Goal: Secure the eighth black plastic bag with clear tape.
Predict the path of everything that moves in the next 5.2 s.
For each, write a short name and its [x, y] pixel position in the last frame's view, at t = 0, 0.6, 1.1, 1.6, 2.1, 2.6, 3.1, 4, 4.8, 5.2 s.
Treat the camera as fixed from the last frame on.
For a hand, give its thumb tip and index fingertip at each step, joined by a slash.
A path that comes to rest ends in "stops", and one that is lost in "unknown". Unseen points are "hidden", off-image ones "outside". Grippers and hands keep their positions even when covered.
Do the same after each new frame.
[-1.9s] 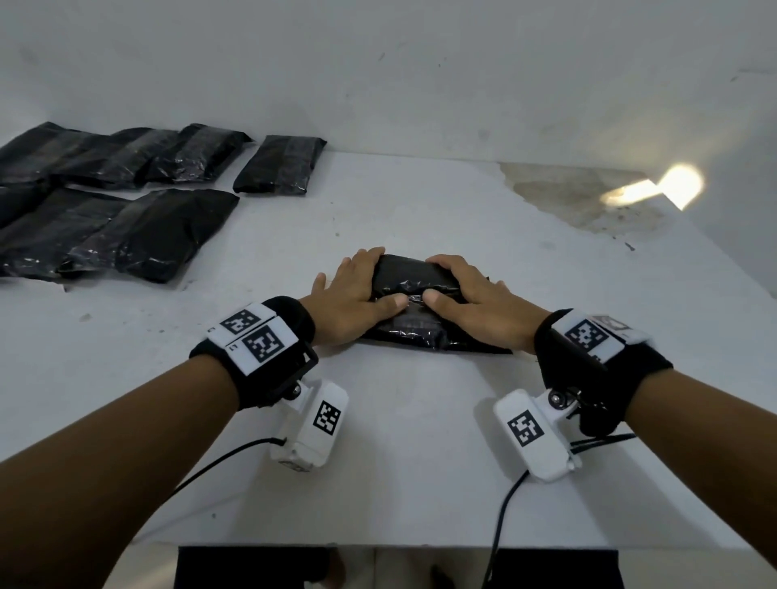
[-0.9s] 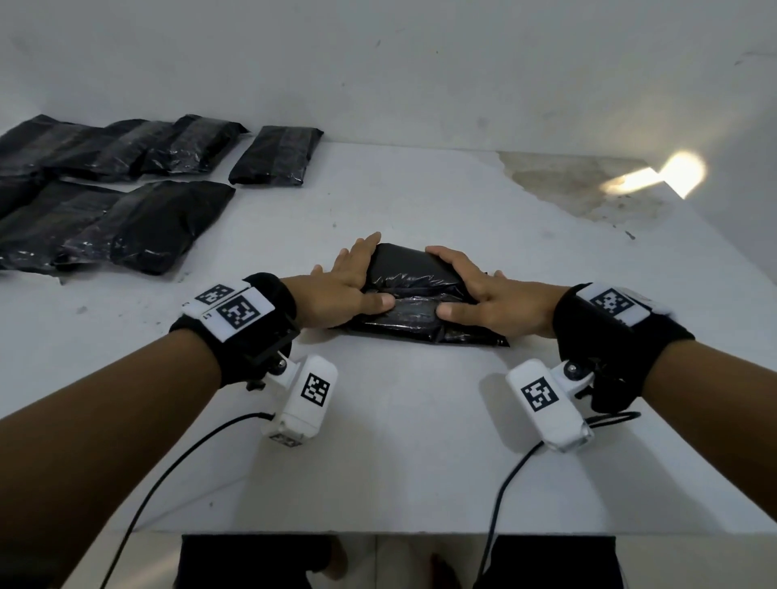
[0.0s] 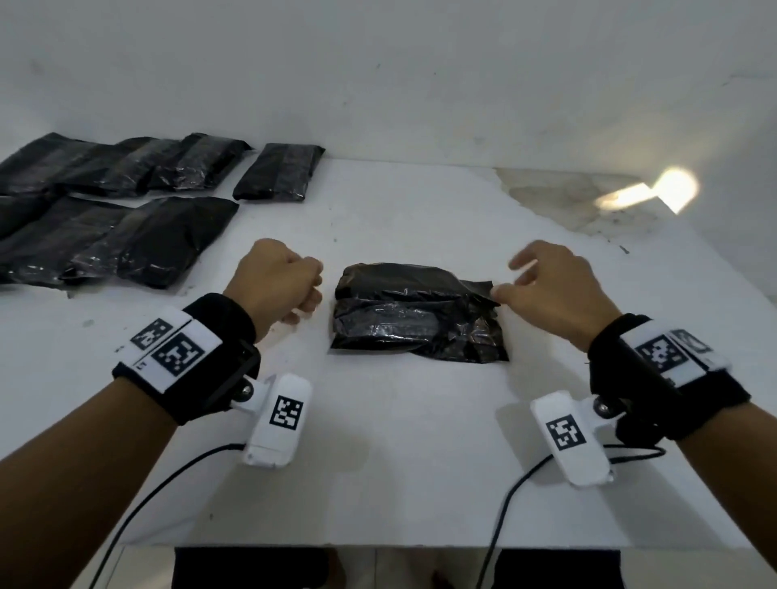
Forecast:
black plastic bag package with clear tape: [418, 312] [414, 312] [421, 316] [419, 317] [421, 325] [422, 325] [419, 322] [421, 321] [420, 320] [430, 324]
left hand: [324, 266]/[322, 286] [354, 293]/[326, 303] [358, 316]/[339, 328] [353, 316]/[347, 319] [352, 311]/[350, 322] [371, 344]/[353, 333] [395, 331]/[364, 329] [400, 317]/[348, 330] [369, 307]/[341, 333] [366, 308]/[346, 323]
right hand: [490, 293]/[501, 268] [476, 323]/[494, 327] [482, 325]/[499, 311] [479, 323]/[494, 307] [483, 323]/[490, 311] [469, 354]/[477, 310] [435, 330]/[474, 303] [436, 322]/[470, 309] [465, 323]/[471, 316] [478, 328]/[481, 328]

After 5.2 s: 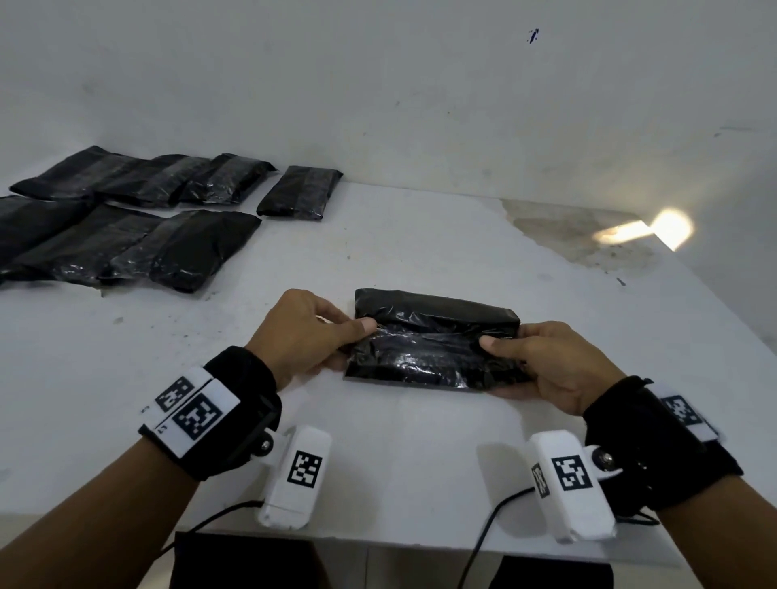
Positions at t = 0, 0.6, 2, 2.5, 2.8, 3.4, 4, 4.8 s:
black plastic bag package with clear tape: [433, 340] [442, 344] [440, 316] [386, 259] [376, 242] [396, 272] [370, 282] [359, 283]
left hand: [375, 320]/[356, 334] [364, 353]/[352, 367] [413, 306]/[363, 270] [357, 244]/[363, 264] [329, 231]/[340, 219] [321, 249]/[332, 263] [317, 276]/[327, 283] [302, 271]/[320, 285]
right hand: [479, 345]/[481, 346] [497, 363]/[520, 349] [497, 289]/[505, 293] [448, 230]/[438, 246] [428, 305]/[435, 354] [458, 284]/[439, 275] [436, 302]/[428, 284] [427, 306]/[416, 301]

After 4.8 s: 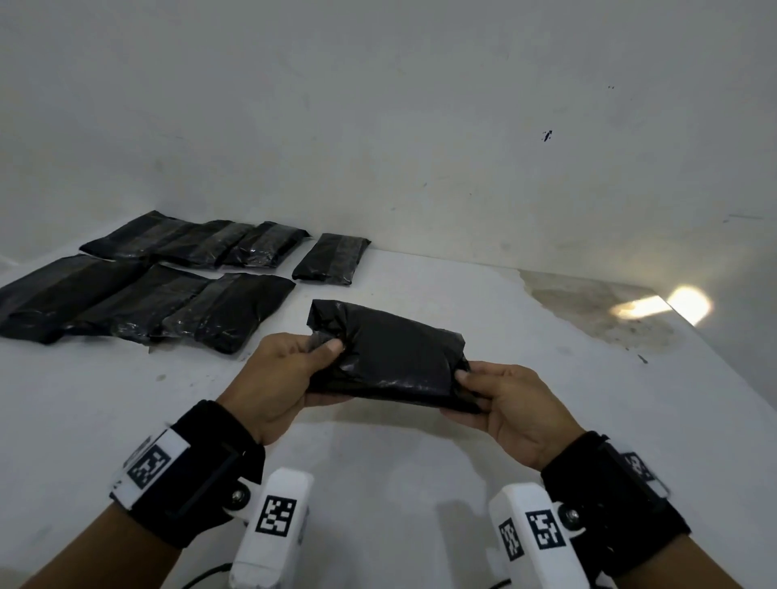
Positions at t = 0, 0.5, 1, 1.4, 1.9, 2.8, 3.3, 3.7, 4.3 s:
black plastic bag package with clear tape: [390, 355] [394, 352] [396, 345] [362, 306] [390, 328] [407, 354] [411, 346] [412, 340] [373, 339]
left hand: [339, 342]/[355, 356] [341, 337]/[364, 356] [342, 345]/[346, 371] [363, 259]/[400, 299] [331, 294]/[369, 300] [381, 382]/[357, 318] [385, 358]/[358, 303] [374, 331]/[355, 298] [314, 337]/[341, 307]
right hand: [454, 379]/[442, 374] [456, 376]/[449, 365] [469, 352]/[454, 332] [361, 322]/[355, 262] [441, 314]/[453, 303] [427, 388]/[433, 338] [427, 367]/[433, 337] [449, 341]/[443, 327] [427, 349]/[404, 343]

